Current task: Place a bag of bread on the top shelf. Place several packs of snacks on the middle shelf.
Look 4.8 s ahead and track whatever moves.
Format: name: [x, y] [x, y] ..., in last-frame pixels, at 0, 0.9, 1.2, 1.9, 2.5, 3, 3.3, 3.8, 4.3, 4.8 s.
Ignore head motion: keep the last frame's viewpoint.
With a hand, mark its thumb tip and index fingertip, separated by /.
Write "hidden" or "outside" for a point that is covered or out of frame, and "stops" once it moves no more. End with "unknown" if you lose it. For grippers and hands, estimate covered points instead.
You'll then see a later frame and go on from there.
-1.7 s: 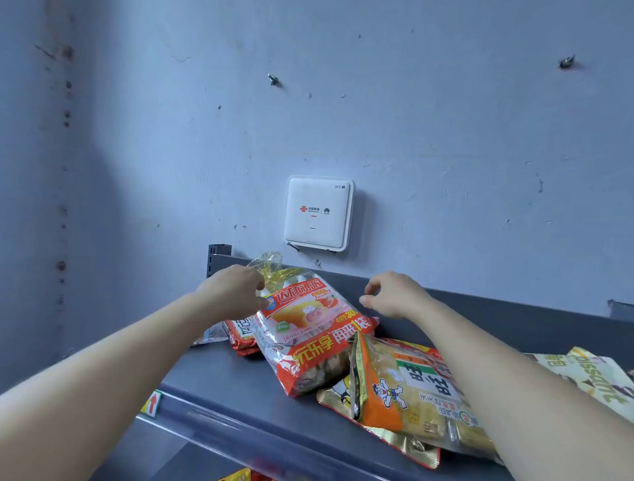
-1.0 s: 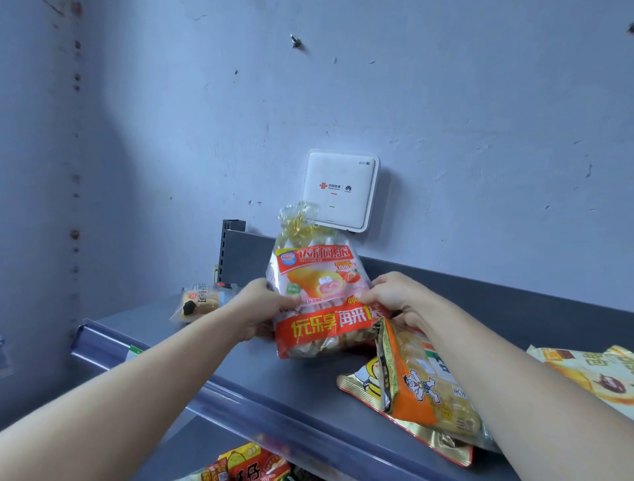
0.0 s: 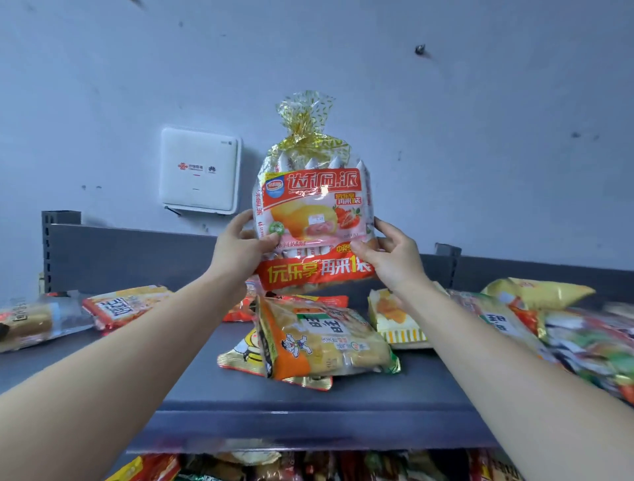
pink pie bag with gold tied top: [311, 213] [618, 242] outside outside outside outside outside outside outside outside
left hand: [278, 234]/[261, 212] [587, 282]/[539, 237] outside/[628, 262] outside outside outside outside outside outside outside
right hand: [351, 238]/[366, 217] outside outside outside outside outside outside outside outside outside

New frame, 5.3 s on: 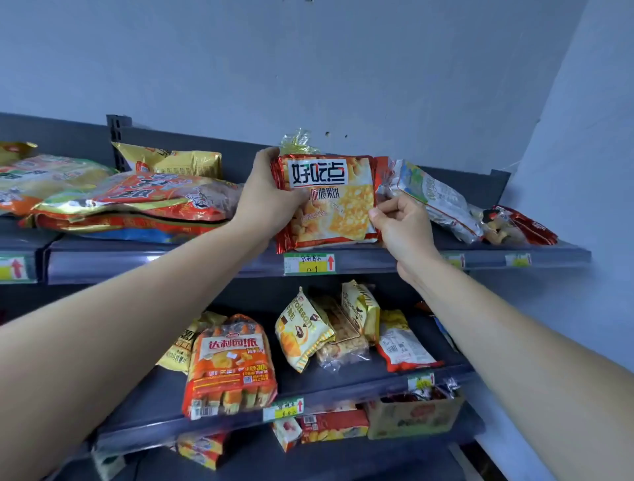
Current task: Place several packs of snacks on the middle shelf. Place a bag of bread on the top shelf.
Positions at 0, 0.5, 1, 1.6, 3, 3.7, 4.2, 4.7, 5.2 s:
red and white cookie pack: [330, 201] [341, 298] [316, 339] [306, 351] [276, 350] stops
orange pie bag: [231, 367] [231, 367] [231, 367] [237, 363] [238, 326] [258, 346] [303, 368] [324, 213] [306, 184]
cream and yellow croissant bag: [302, 329] [302, 329] [302, 329] [302, 329] [296, 307] [303, 310] stops
left hand: [308, 192]/[281, 150] [328, 294]/[280, 251] [289, 344]/[260, 324] [239, 365]/[212, 353] [220, 327]/[201, 329] [232, 317]/[219, 329] [278, 359]/[253, 367] [339, 241]/[268, 201] [299, 192]/[259, 164]
right hand: [372, 211]/[376, 213] [391, 297]/[399, 303] [358, 333]/[361, 338] [341, 349]/[338, 351] [298, 321]/[301, 326] [294, 338]/[297, 324] [371, 349]/[357, 340] [396, 228]/[383, 216] [379, 213]/[376, 208]

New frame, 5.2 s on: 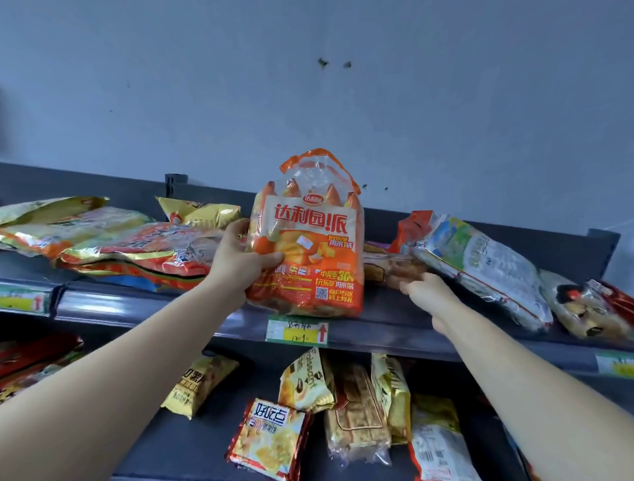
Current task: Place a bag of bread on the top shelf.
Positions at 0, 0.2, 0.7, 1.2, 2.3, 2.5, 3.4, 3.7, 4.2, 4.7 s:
orange pie bag: [308, 243] [310, 242] [311, 244] [311, 243] [341, 236] stops
clear pastry pack with purple label: [388, 268] [390, 267] [389, 266] [385, 231] [432, 129] [444, 107] [255, 197] [128, 179] outside outside
left hand: [286, 253]/[253, 222] [288, 247]/[259, 218] [293, 250]/[267, 233] [297, 253]/[271, 234] [346, 250]/[307, 236] [351, 253]/[308, 238] [178, 200]/[149, 195] [8, 167]/outside outside outside
right hand: [398, 279]/[397, 273] [397, 273]/[402, 268] [406, 253]/[406, 261] [399, 210]/[402, 213] [488, 101]/[501, 99] [513, 76]/[529, 72] [319, 178]/[323, 179] [225, 172]/[230, 171] [75, 198]/[72, 187] [73, 207]/[57, 205]

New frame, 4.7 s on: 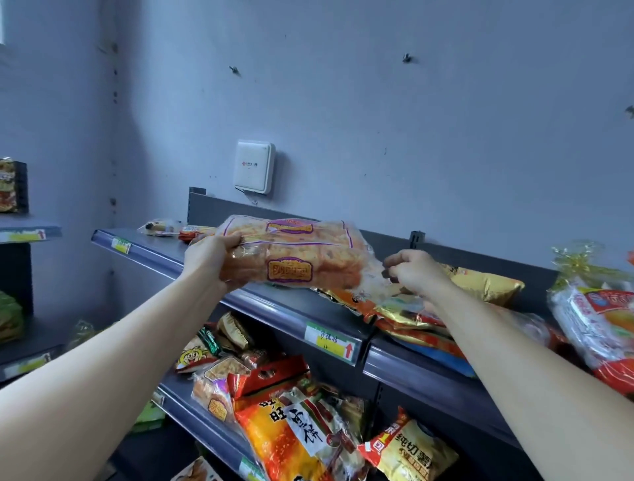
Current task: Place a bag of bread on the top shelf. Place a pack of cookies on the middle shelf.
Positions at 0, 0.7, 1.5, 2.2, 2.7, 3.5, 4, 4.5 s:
clear pastry pack with purple label: [294, 253] [289, 233] [342, 292] [334, 301] stops
green and orange rice cracker pack: [381, 293] [392, 262] [398, 205] [318, 237] [263, 247] [179, 382] [178, 392] [212, 395]
large orange snow cracker bag: [295, 424] [295, 424] [295, 424] [295, 424] [295, 424] [295, 424] [284, 448] [313, 424]
left hand: [246, 239]/[239, 242] [248, 227]/[251, 232] [306, 264]/[296, 257] [316, 245]/[317, 248] [256, 272]/[252, 248] [161, 388]/[167, 362] [157, 393]/[153, 388] [189, 407]/[188, 408]
right hand: [391, 270]/[380, 266] [407, 260]/[396, 254] [439, 219]/[425, 227] [363, 269]/[340, 244] [313, 299]/[321, 250] [223, 338]/[205, 329] [236, 386]/[253, 378] [268, 446]/[289, 405]

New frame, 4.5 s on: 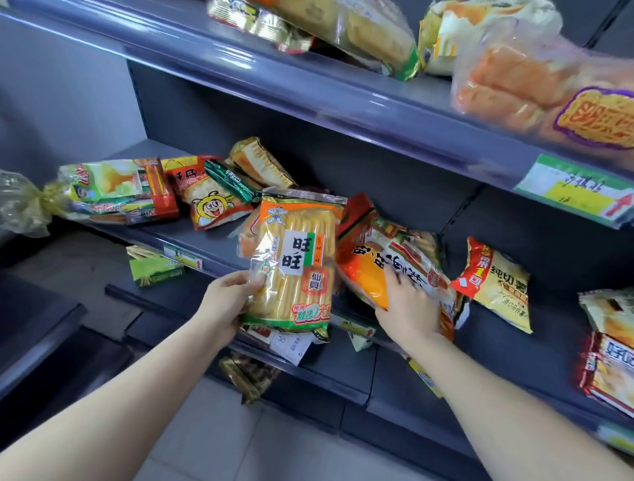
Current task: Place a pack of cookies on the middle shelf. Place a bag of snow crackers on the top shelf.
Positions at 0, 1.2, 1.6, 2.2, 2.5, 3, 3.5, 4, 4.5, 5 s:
green and orange rice cracker pack: [295, 263] [382, 295] stops
large orange snow cracker bag: [391, 266] [390, 203] [346, 237] [236, 255] [87, 266] outside outside outside outside outside
left hand: [266, 279]/[269, 282] [428, 229]/[413, 236] [331, 202]/[336, 214] [119, 216]/[162, 242] outside outside outside outside outside outside
right hand: [373, 303]/[390, 258] [408, 255]/[427, 219] [420, 224]/[414, 213] [336, 241]/[338, 235] [234, 199]/[239, 206] outside outside outside outside outside

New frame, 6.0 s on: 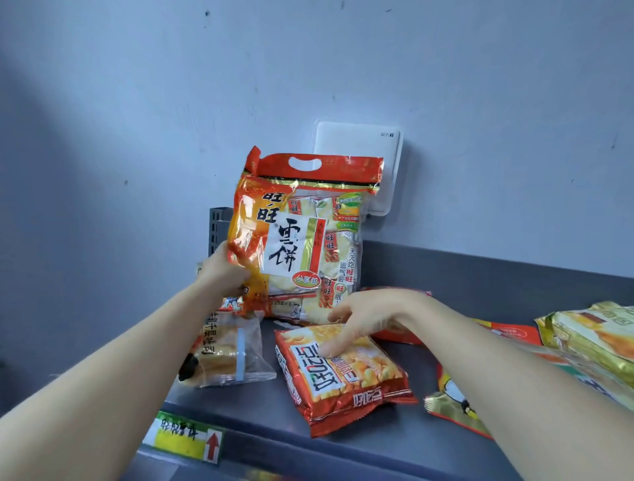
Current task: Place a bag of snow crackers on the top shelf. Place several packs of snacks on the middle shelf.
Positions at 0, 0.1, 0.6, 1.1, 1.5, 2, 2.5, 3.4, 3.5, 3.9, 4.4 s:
red and white cookie pack: [339, 375] [340, 374] [332, 360] [392, 266] [570, 272] outside outside outside outside outside outside
left hand: [245, 280]/[242, 251] [254, 280]/[238, 248] [277, 259]/[261, 241] [353, 255]/[339, 265] [552, 279]/[518, 281] outside unknown
right hand: [317, 351]/[324, 318] [313, 350]/[334, 326] [337, 306]/[351, 317] [457, 239]/[461, 256] outside outside unknown

